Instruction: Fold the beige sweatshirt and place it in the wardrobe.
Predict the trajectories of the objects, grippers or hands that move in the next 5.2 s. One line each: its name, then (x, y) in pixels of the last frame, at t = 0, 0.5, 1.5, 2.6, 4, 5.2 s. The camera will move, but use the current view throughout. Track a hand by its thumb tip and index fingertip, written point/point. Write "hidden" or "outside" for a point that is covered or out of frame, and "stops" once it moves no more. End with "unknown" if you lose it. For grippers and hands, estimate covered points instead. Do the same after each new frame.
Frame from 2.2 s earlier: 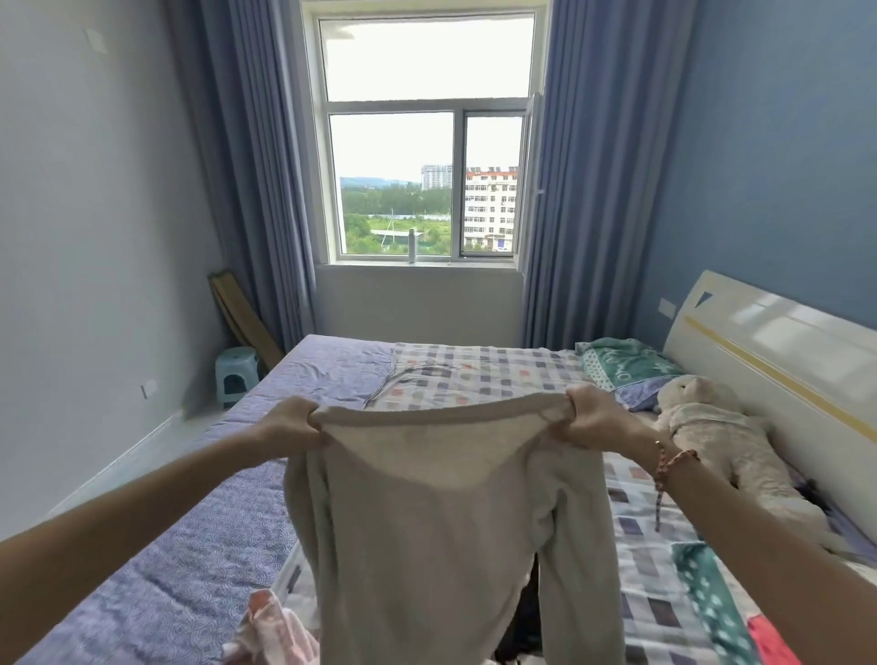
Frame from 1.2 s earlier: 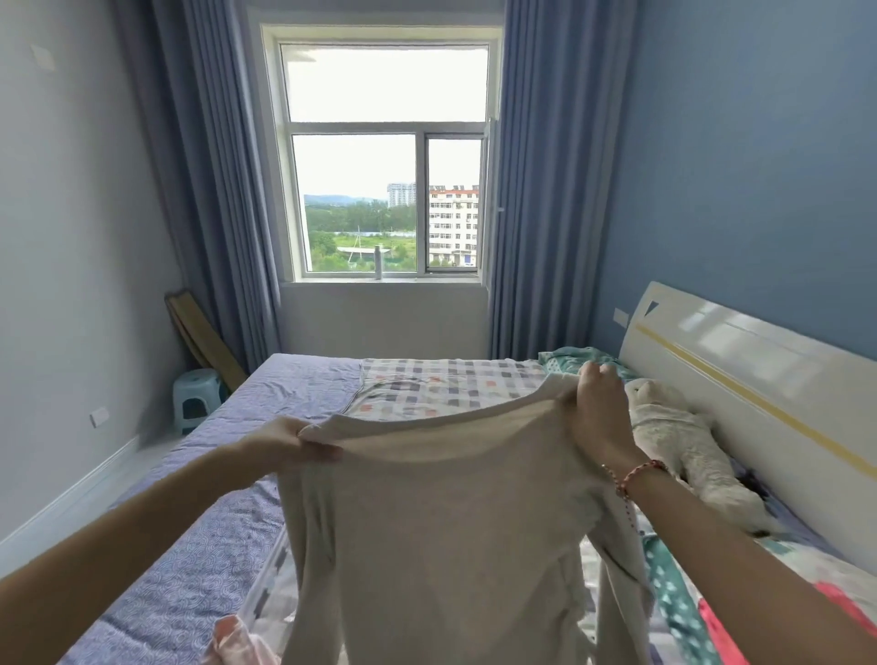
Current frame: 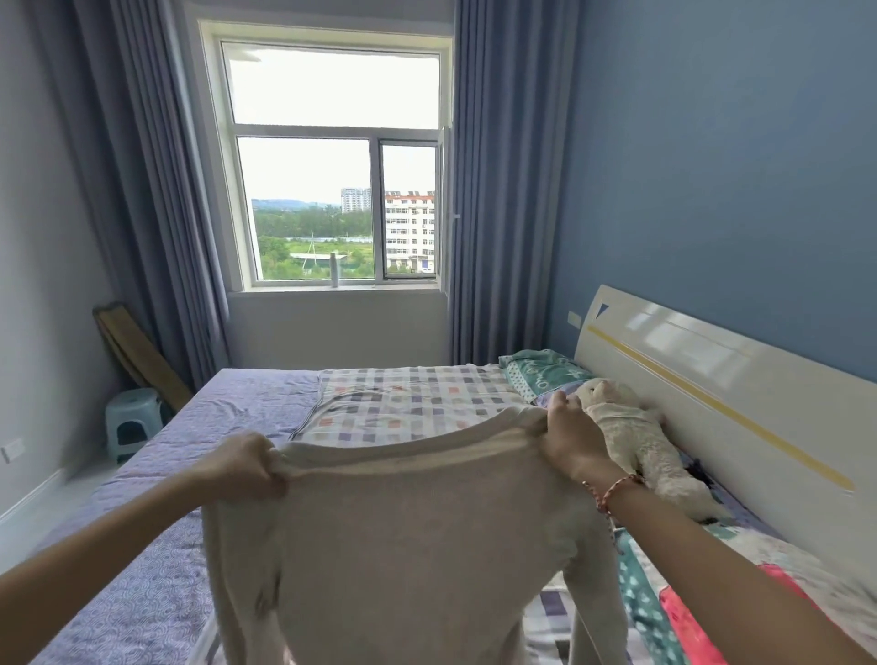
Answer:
beige sweatshirt: (411, 562) (413, 494) outside outside outside outside
left hand: (277, 483)/(263, 482) (312, 430)/(296, 430) (326, 636)/(319, 610) (312, 622)/(316, 604) outside outside
right hand: (556, 422)/(555, 401) (562, 413)/(549, 407) (456, 618)/(446, 616) (420, 591)/(414, 575) outside outside

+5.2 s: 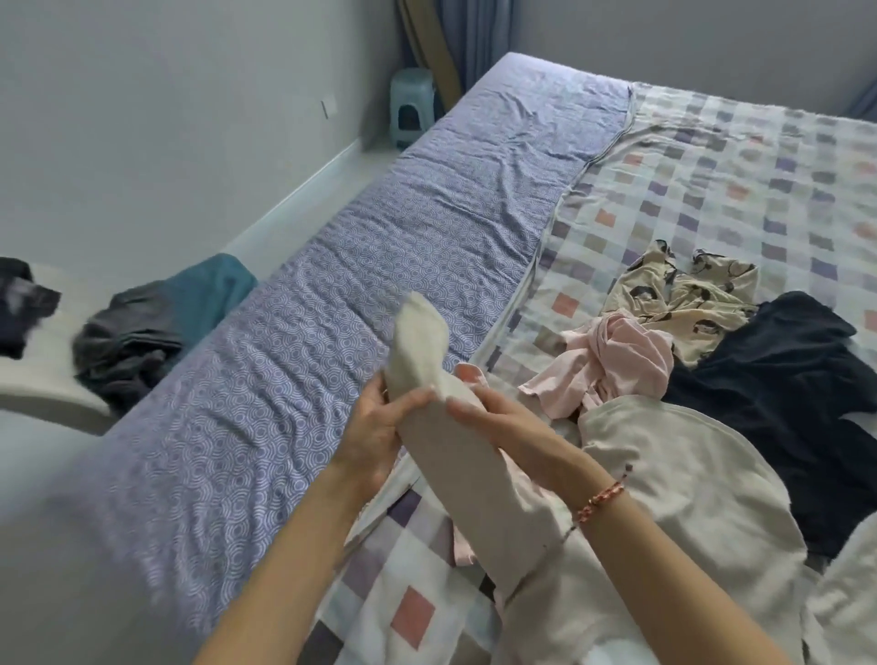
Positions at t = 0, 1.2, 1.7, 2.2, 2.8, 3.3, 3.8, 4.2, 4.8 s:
beige sweatshirt: (658, 548) (727, 613) (695, 590) (706, 589) (669, 580) (673, 575) (693, 580) (690, 585) (668, 582)
left hand: (442, 389)/(430, 364) (379, 296)/(376, 299) (554, 556)/(538, 531) (544, 595)/(526, 593) (494, 608)/(502, 590) (691, 647)/(682, 647) (728, 583)/(728, 582) (620, 505)/(640, 545) (540, 551)/(543, 543)
right hand: (441, 405)/(443, 422) (343, 438)/(384, 343) (765, 633)/(752, 638) (580, 534)/(588, 531) (678, 540)/(669, 526) outside outside outside/(676, 634) outside

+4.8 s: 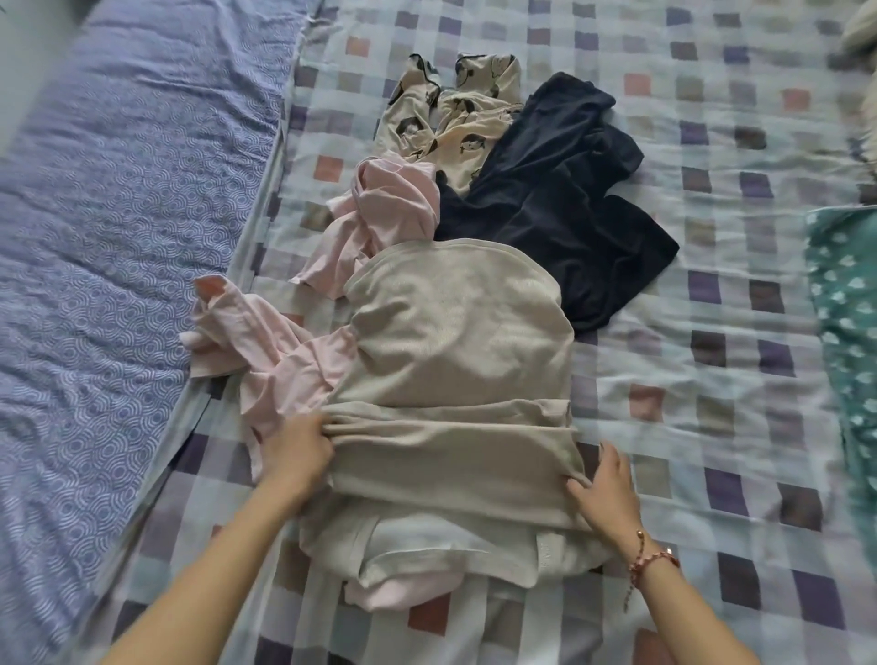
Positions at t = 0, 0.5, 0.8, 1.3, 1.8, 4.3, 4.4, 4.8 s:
beige sweatshirt: (459, 411) (454, 412) (456, 414) (452, 421) (449, 434) (662, 487) (618, 490) (655, 477)
left hand: (322, 438)/(332, 428) (304, 457)/(298, 469) (347, 475)/(312, 479) (301, 500)/(300, 491) (317, 426)/(329, 427) (654, 520)/(676, 529) (603, 513)/(606, 510) (675, 487)/(698, 458)
right hand: (563, 478)/(592, 445) (595, 471)/(597, 498) (562, 499)/(560, 503) (582, 503)/(569, 498) unknown

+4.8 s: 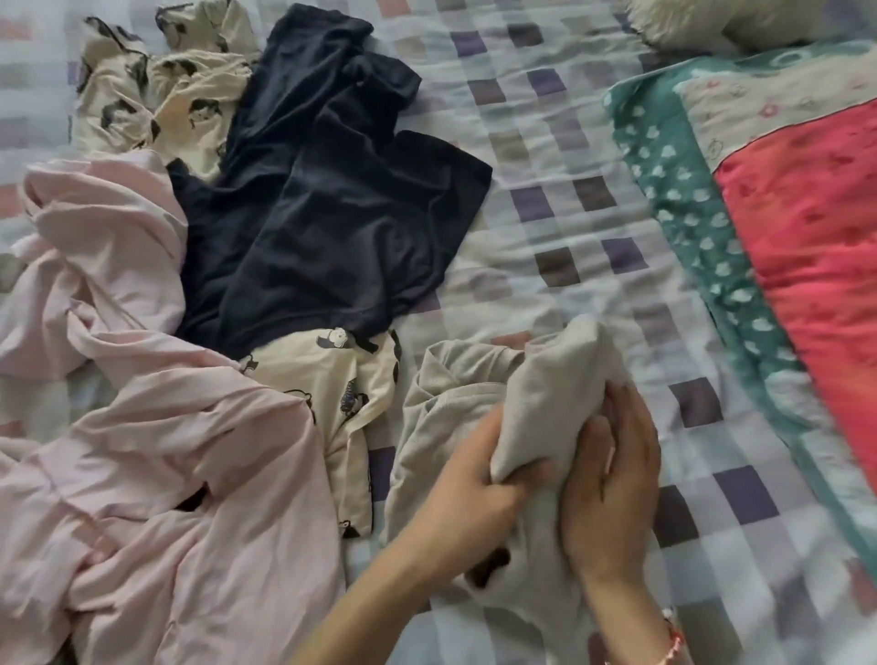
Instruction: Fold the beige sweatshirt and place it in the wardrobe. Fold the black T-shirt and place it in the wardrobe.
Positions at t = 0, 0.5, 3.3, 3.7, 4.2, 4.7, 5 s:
beige sweatshirt: (521, 459) (474, 469) hidden hidden hidden hidden hidden
left hand: (545, 464)/(555, 417) (452, 448)/(435, 447) unknown
right hand: (597, 418)/(604, 381) (507, 459)/(562, 450) unknown

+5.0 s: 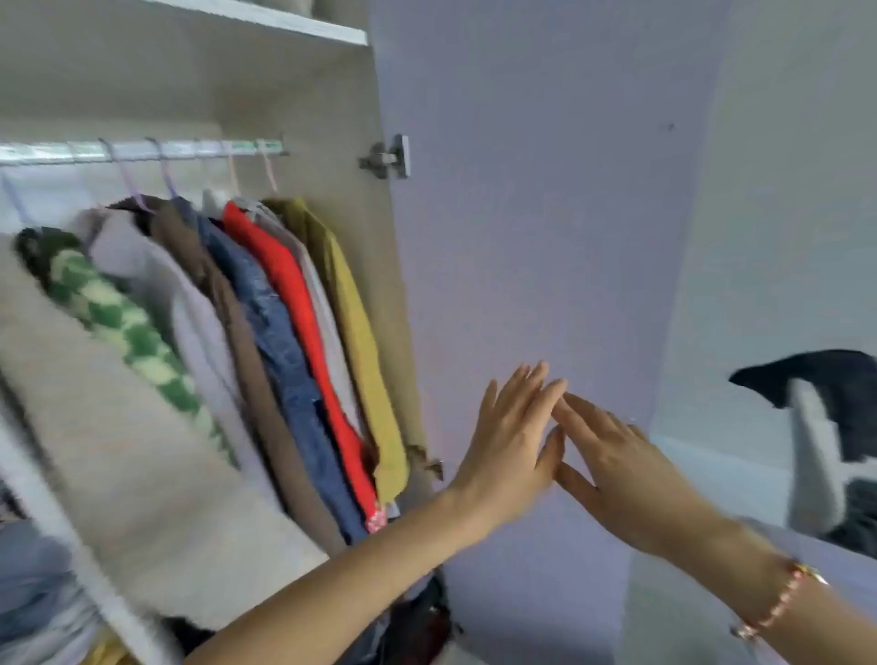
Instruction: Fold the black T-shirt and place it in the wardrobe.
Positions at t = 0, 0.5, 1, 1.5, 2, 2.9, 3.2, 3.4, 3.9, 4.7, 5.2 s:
left hand: (550, 421)/(539, 386) outside unknown

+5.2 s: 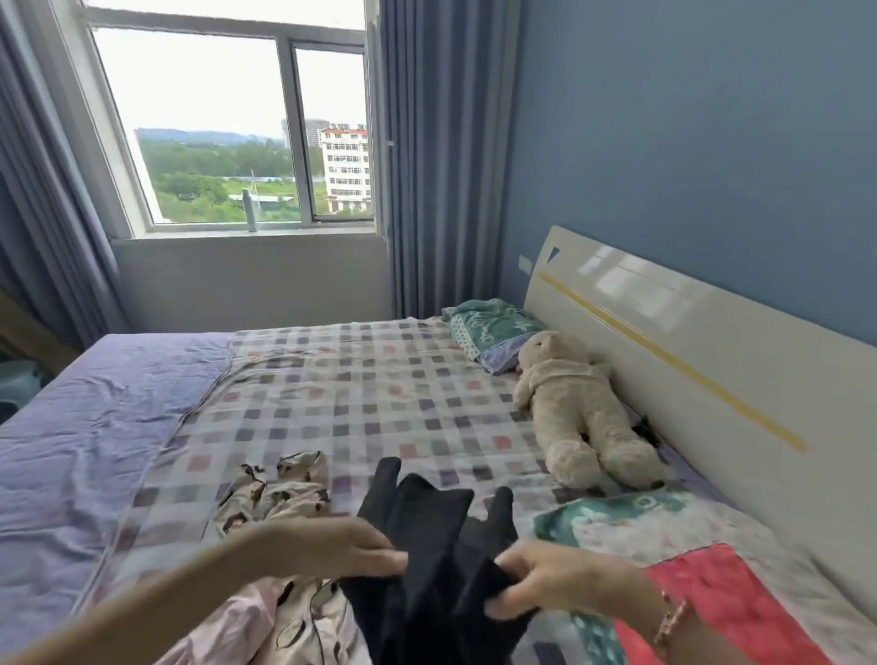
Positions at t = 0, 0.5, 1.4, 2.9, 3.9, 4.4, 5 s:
black printed T-shirt: (436, 576) outside outside outside outside outside outside
right hand: (483, 591)/(482, 601) outside outside (384, 655)/(402, 645) (490, 621)/(515, 612) (533, 606)/(537, 623) outside

